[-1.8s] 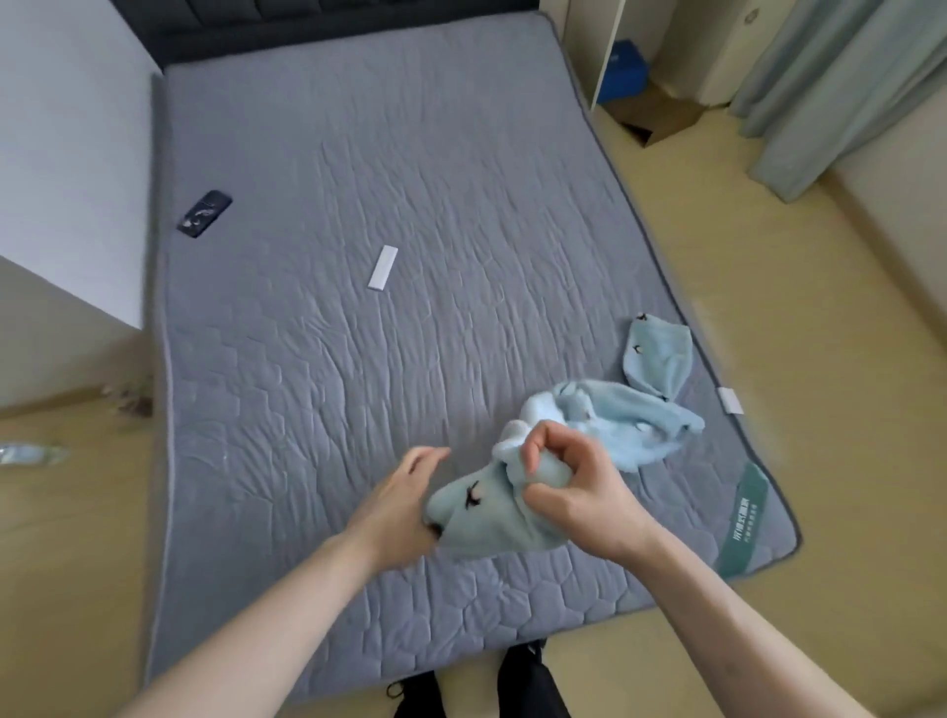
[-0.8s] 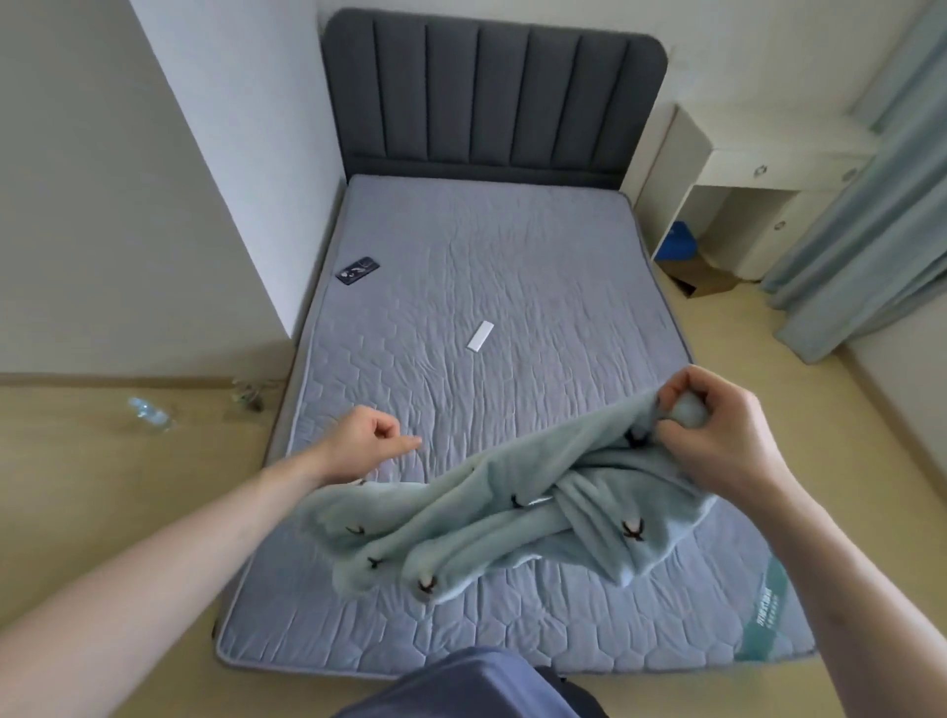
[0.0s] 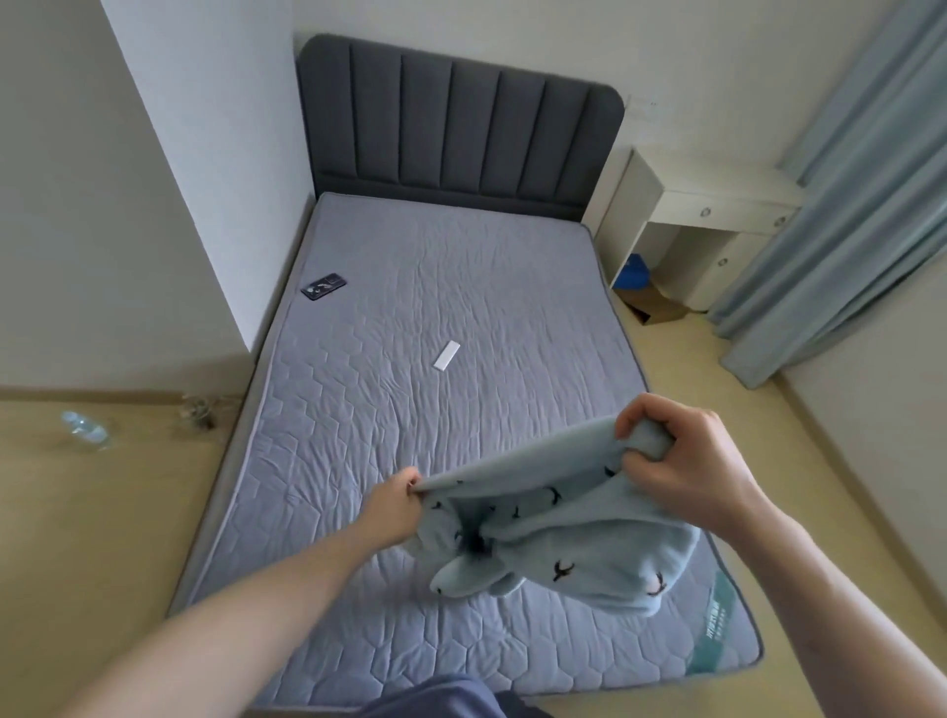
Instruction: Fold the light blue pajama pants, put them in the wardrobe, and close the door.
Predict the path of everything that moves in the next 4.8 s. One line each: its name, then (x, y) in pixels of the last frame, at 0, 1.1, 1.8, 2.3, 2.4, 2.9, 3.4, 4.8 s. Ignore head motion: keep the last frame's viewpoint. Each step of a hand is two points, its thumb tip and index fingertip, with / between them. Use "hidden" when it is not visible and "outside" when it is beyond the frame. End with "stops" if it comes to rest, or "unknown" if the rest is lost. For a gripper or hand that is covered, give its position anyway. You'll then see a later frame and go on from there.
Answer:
light blue pajama pants: (562, 518) (451, 542) (480, 589) (491, 524) (502, 474) (567, 151) (531, 289) (464, 564)
left hand: (420, 493)/(417, 504) (368, 475)/(366, 420) (425, 498)/(418, 502) (394, 430)/(394, 432) (404, 364)/(404, 369) outside (410, 253)/(403, 256) (391, 677)/(357, 669)
right hand: (636, 460)/(621, 438) (499, 497)/(497, 509) (566, 595)/(565, 591) (600, 472)/(594, 471) (616, 414)/(609, 412) (751, 61)/(729, 46) (639, 277)/(618, 266) (508, 665)/(499, 645)

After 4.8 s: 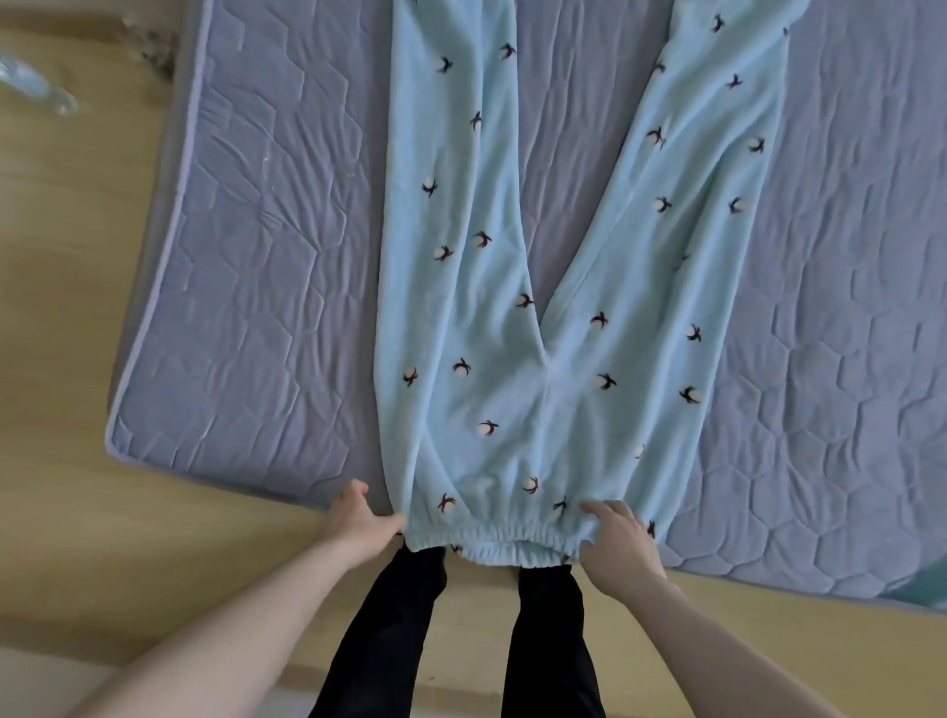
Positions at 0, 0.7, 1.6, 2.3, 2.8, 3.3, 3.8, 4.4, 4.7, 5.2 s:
light blue pajama pants: (547, 378) (607, 339) (640, 281) (649, 263) (650, 239) (661, 189) (666, 197) (656, 224) (666, 243) (650, 294)
left hand: (406, 518)/(364, 487) (581, 480)/(583, 432) (582, 342)/(603, 327) (545, 207)/(508, 157) (571, 219)/(499, 139) (568, 226)/(492, 145) (573, 221)/(498, 136) (572, 222)/(501, 134) (567, 227)/(499, 140) (574, 321)/(543, 316)
right hand: (592, 546)/(583, 505) (686, 518)/(684, 488) (668, 327)/(674, 316) (719, 324)/(725, 319) (587, 154)/(607, 107) (797, 75)/(794, 75) (711, 71)/(704, 64) (720, 150)/(737, 166) (791, 182)/(778, 215) (683, 349)/(698, 361)

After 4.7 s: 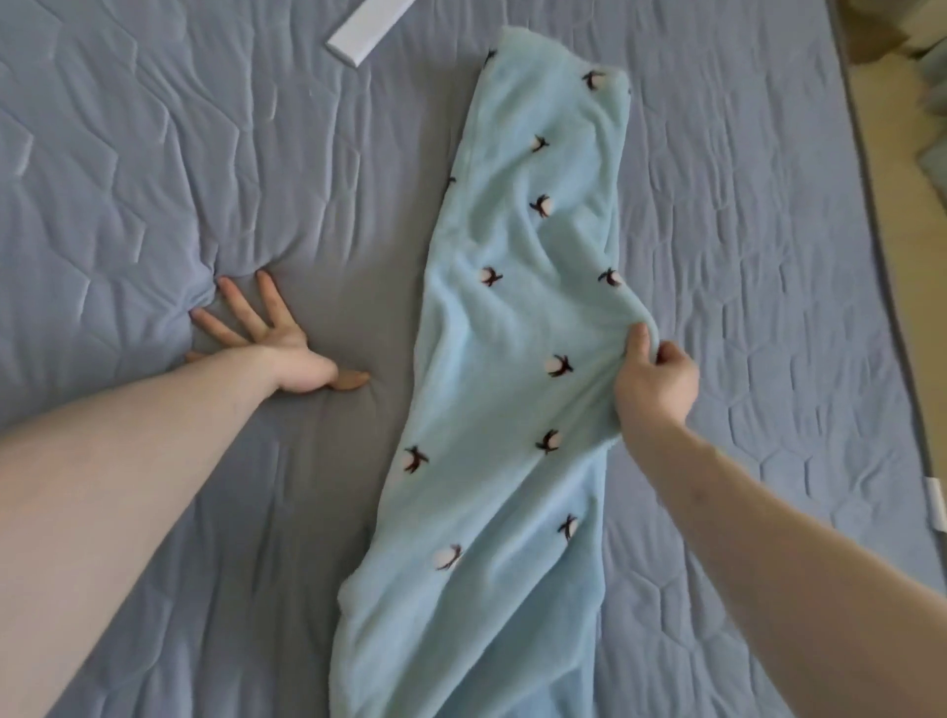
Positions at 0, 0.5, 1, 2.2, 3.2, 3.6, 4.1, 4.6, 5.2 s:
light blue pajama pants: (511, 400) (499, 475) (504, 510) (564, 563) (522, 381) (492, 546) outside (537, 693) (488, 535)
left hand: (374, 385)/(257, 271) (362, 591)/(334, 547) outside outside (427, 567)/(402, 539) outside outside (377, 576)/(373, 586) (509, 432)/(496, 298)
right hand: (645, 324)/(638, 365) (552, 560)/(574, 567) (590, 624)/(612, 617) outside (548, 556)/(574, 559) outside outside (731, 623)/(715, 640) (512, 701)/(567, 697)

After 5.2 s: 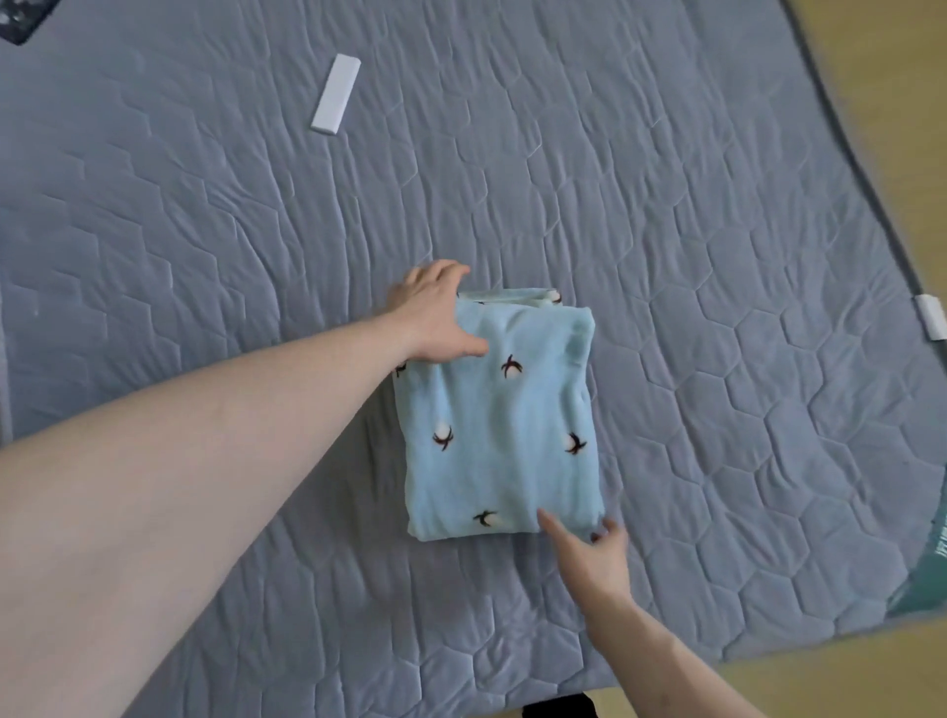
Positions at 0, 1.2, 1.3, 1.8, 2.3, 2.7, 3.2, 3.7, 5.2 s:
light blue pajama pants: (499, 419) (501, 563) (499, 640) hidden hidden hidden hidden hidden hidden
left hand: (488, 349)/(462, 266) (435, 563)/(417, 497) (391, 660)/(364, 562) unknown
right hand: (538, 513)/(591, 519) (586, 530)/(614, 483) (611, 578)/(633, 511) unknown

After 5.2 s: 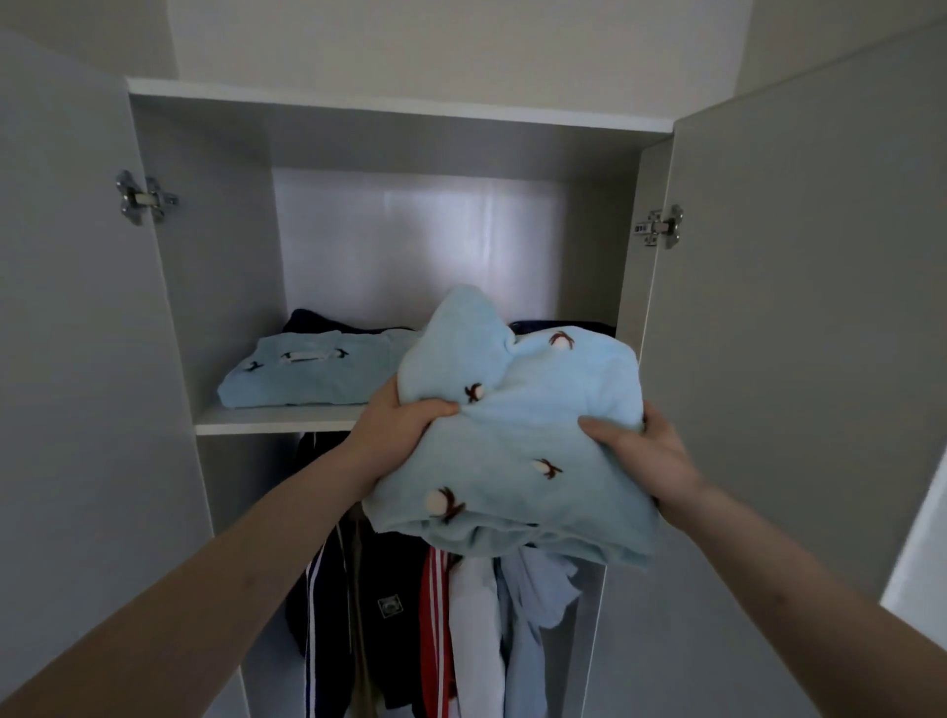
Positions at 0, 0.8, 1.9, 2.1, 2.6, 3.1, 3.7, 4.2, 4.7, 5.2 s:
light blue pajama pants: (515, 437) (522, 344) (531, 366) (537, 365) (531, 350) (543, 351) stops
left hand: (462, 401)/(440, 368) (483, 310)/(473, 314) (520, 342)/(511, 332) (516, 339)/(515, 335) (446, 359)/(429, 335) (426, 362)/(400, 339) (422, 385)/(398, 343) (396, 423)/(394, 401) (221, 687)/(216, 624) outside
right hand: (580, 419)/(602, 401) (553, 319)/(587, 304) (550, 345)/(553, 335) (535, 340)/(535, 332) (506, 319)/(508, 312) (480, 356)/(489, 341) (481, 379)/(498, 347) (491, 419)/(508, 396) (423, 592)/(414, 524) outside/(315, 627)

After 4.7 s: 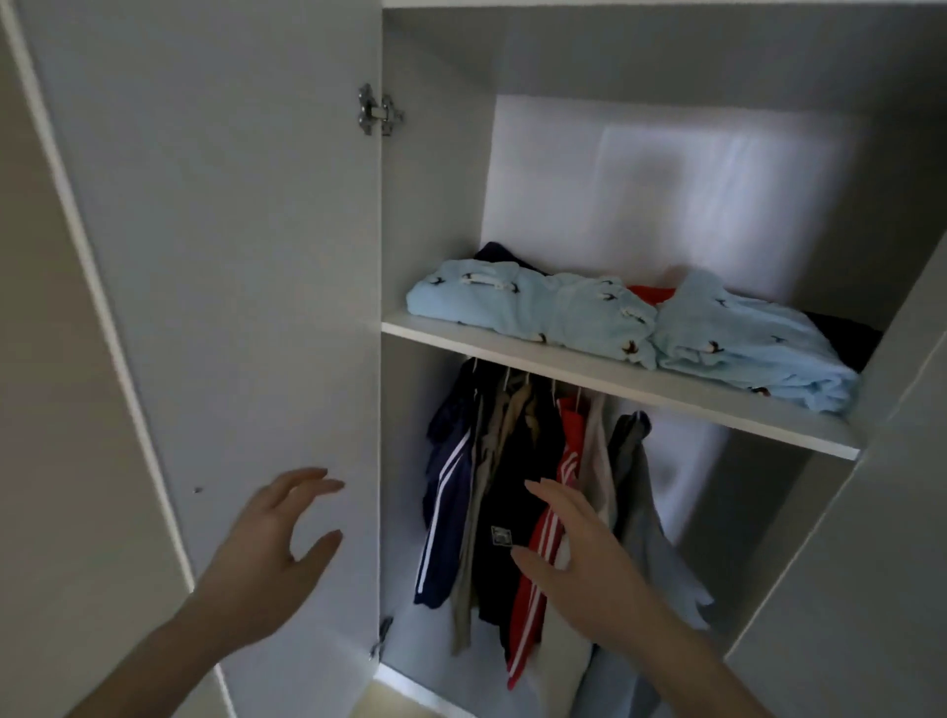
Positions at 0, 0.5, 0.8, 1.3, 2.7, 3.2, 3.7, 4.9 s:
white wardrobe door with black knob: (244, 348) (244, 348) (232, 347) (252, 352) (504, 296) (483, 286) (457, 282) (467, 275)
white wardrobe door with black knob: (866, 577) (866, 577) (866, 577) (866, 577) outside outside (768, 356) (772, 352)
left hand: (334, 534)/(342, 484) (117, 498)/(73, 420) (147, 412)/(139, 374) (244, 422)/(243, 351) (575, 402)/(584, 306) (562, 393)/(579, 298) (496, 361)/(522, 268) (482, 353)/(522, 273)
right hand: (513, 542)/(525, 474) (376, 609)/(400, 524) (342, 594)/(373, 514) (409, 616)/(451, 536) outside (891, 517)/outside (611, 399)/(673, 325) (575, 350)/(631, 287)

